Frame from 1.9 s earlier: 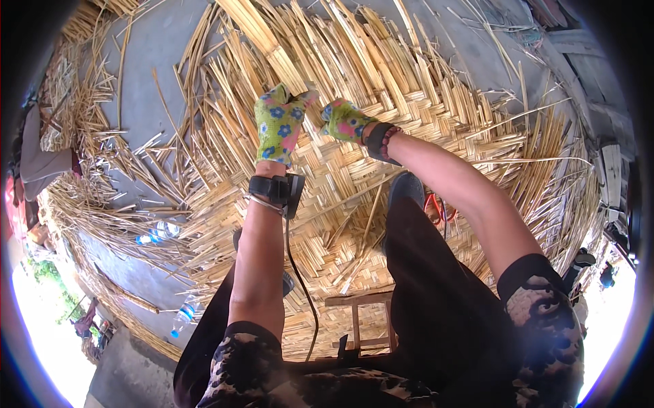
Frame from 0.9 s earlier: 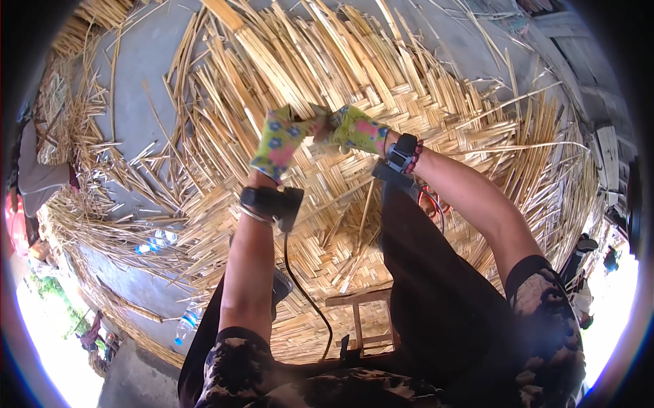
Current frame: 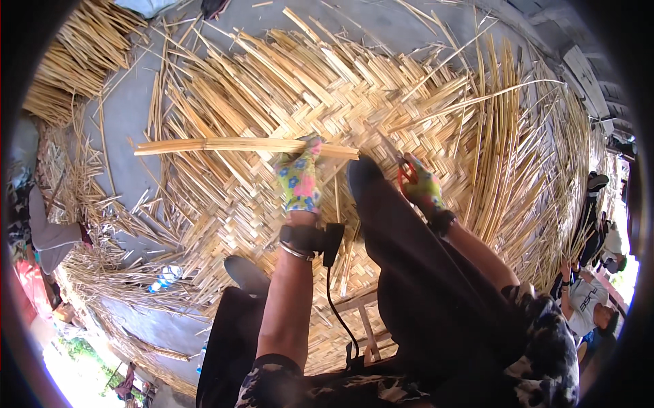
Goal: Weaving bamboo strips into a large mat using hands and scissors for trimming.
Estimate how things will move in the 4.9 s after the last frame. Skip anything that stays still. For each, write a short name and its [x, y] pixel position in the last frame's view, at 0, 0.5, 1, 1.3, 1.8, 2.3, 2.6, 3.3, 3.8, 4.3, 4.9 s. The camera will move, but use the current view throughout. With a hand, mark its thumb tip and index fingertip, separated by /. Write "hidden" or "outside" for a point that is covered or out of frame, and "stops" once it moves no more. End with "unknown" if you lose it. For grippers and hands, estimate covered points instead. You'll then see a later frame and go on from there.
red-handled scissors: [402, 165] [397, 167] [396, 176] [400, 169] [397, 168] [397, 168] [399, 170] [400, 170] [405, 181] [412, 193] hidden
short wide bamboo strip: [245, 146] [274, 129] [258, 127] [178, 131] [189, 141] [201, 114] [190, 158] [211, 104] [220, 107] hidden hidden
long tapered bamboo strip: [450, 109] [450, 109] [450, 109] [450, 109] [450, 109] [450, 109] [450, 109] [450, 109] [450, 109] [450, 109] [417, 125]
left hand: [315, 144]/[310, 140] [350, 124]/[343, 122] [336, 133]/[331, 129] [258, 143]/[254, 138] [261, 146]/[256, 141] [267, 142]/[260, 141] [266, 148]/[260, 148] [259, 130]/[255, 131] [267, 135]/[250, 128] [269, 158]/[260, 147] [337, 216]/[328, 201]
right hand: [399, 177]/[407, 156] [384, 172]/[386, 155] [389, 179]/[388, 176] [389, 172]/[392, 170] [390, 173]/[394, 170] [389, 172]/[392, 169] [390, 175]/[393, 170] [391, 176]/[397, 168] [399, 189]/[408, 180] [420, 159]/[415, 148] [423, 131]/[415, 118]

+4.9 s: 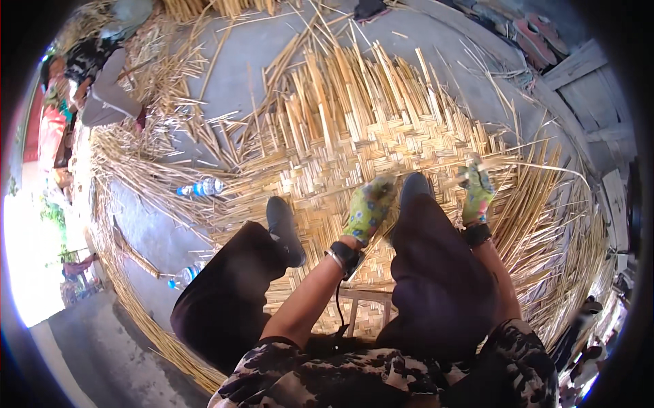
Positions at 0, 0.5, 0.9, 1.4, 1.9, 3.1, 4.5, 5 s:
long tapered bamboo strip: [470, 163] [471, 186] hidden [249, 172] [288, 159] [297, 146] [299, 141] [299, 141]
left hand: [396, 193]/[393, 182] [407, 199]/[413, 192] [399, 241]/[376, 187] [273, 154]/[280, 153] [345, 162]/[344, 160] [363, 141]/[359, 133] [345, 98]/[346, 100] [346, 97]/[347, 100]
right hand: [472, 171]/[470, 161] [512, 151]/[507, 149] [512, 110]/[495, 41] [360, 155]/[354, 151] [382, 161]/[375, 157] [391, 145]/[385, 144] [365, 108]/[373, 107] [366, 105]/[374, 105]

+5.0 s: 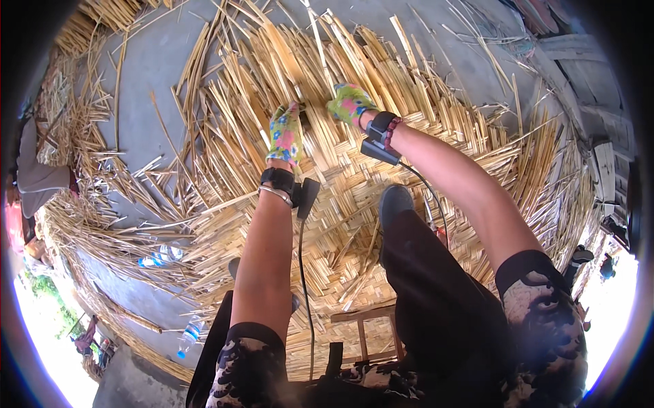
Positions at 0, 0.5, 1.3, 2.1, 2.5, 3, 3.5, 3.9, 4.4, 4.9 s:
long tapered bamboo strip: [247, 196] [247, 196] [247, 196] [288, 170] [291, 159] stops
left hand: [294, 100]/[295, 103] [283, 106]/[285, 104] [299, 114]/[302, 112] [314, 151]/[303, 151] [372, 123]/[367, 112] [364, 114]/[357, 120] [358, 112]/[356, 119] [358, 111]/[354, 118] [360, 114]/[357, 118] [362, 115]/[358, 113]
right hand: [324, 105]/[335, 102] [319, 107]/[315, 108] [334, 115]/[321, 108] [376, 115]/[373, 107] [385, 123]/[379, 118] [372, 101]/[369, 86] [375, 104]/[381, 97] [372, 107]/[379, 103] [362, 103]/[374, 100] [377, 100]/[372, 93]

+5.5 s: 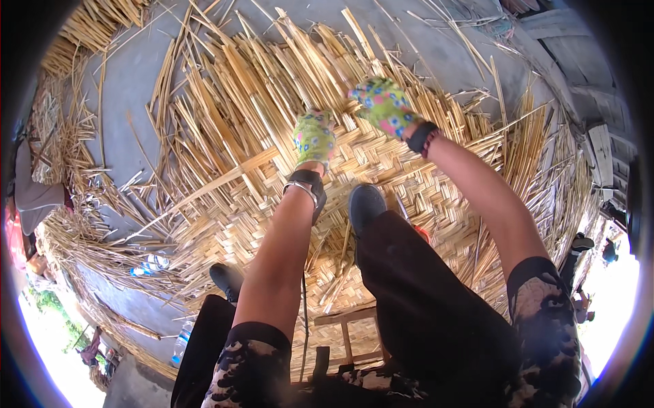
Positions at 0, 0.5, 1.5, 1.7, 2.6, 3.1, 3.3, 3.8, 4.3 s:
left hand: [333, 122]/[329, 112] [326, 152]/[311, 121] [372, 111]/[359, 113] [371, 105]/[359, 112] [336, 131]/[322, 115] [317, 108]/[310, 90] [316, 109]/[309, 91] [321, 111]/[315, 96] [314, 138]/[309, 125]
right hand: [360, 103]/[353, 95] [357, 101]/[360, 100] [395, 88]/[400, 78] [375, 88]/[388, 84] [362, 118]/[373, 101] [344, 119]/[340, 86] [343, 115]/[341, 84] [341, 113]/[340, 91] [347, 109]/[345, 87]

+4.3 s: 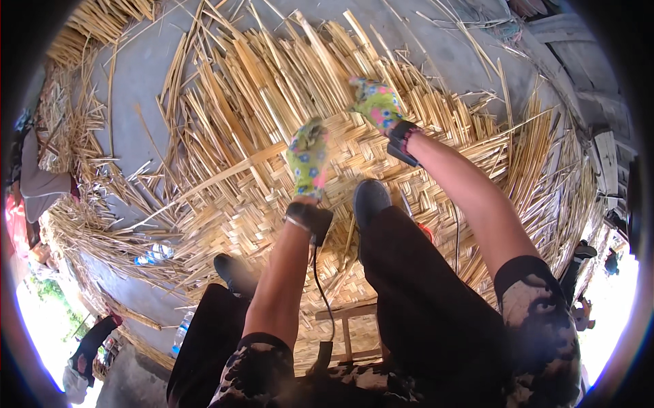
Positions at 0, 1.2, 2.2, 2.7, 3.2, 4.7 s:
red-handled scissors: [423, 230] [288, 237] [315, 233] [320, 236] stops
long tapered bamboo strip: [264, 155] [190, 200] [208, 276] [219, 179] [229, 177] [214, 197]
left hand: [322, 133]/[317, 120] [170, 240]/[165, 235] [237, 248]/[240, 236] [235, 182]/[235, 174] [255, 155]/[249, 148] [245, 176]/[243, 169]
right hand: [355, 106]/[353, 84] [306, 211]/[276, 194] [310, 205]/[308, 200] [278, 151]/[265, 147] [277, 148]/[281, 143] [277, 150]/[265, 138]

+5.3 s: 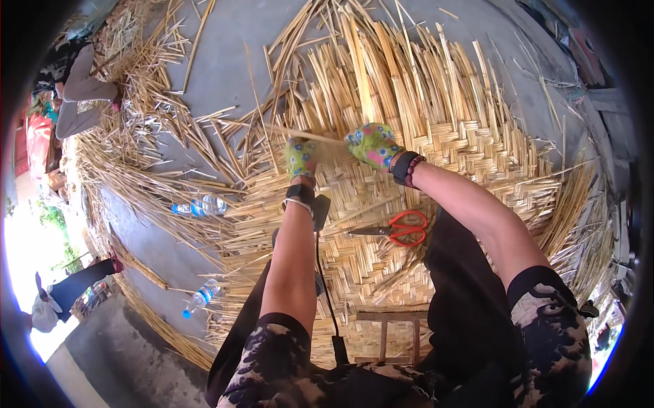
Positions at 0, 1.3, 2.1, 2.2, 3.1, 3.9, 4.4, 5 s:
long tapered bamboo strip: [307, 136] hidden [317, 192] [302, 166] [62, 318] hidden hidden [60, 341]
left hand: [314, 142]/[310, 131] [322, 148]/[319, 143] [325, 205]/[326, 202] [311, 197]/[313, 194] [220, 392]/[205, 363] outside outside outside
right hand: [350, 147]/[351, 144] [358, 145]/[344, 139] [359, 209]/[354, 192] [358, 198]/[360, 186] [280, 369]/[282, 336] [319, 387]/[301, 353] [320, 391]/[313, 361] [306, 382]/[301, 357]

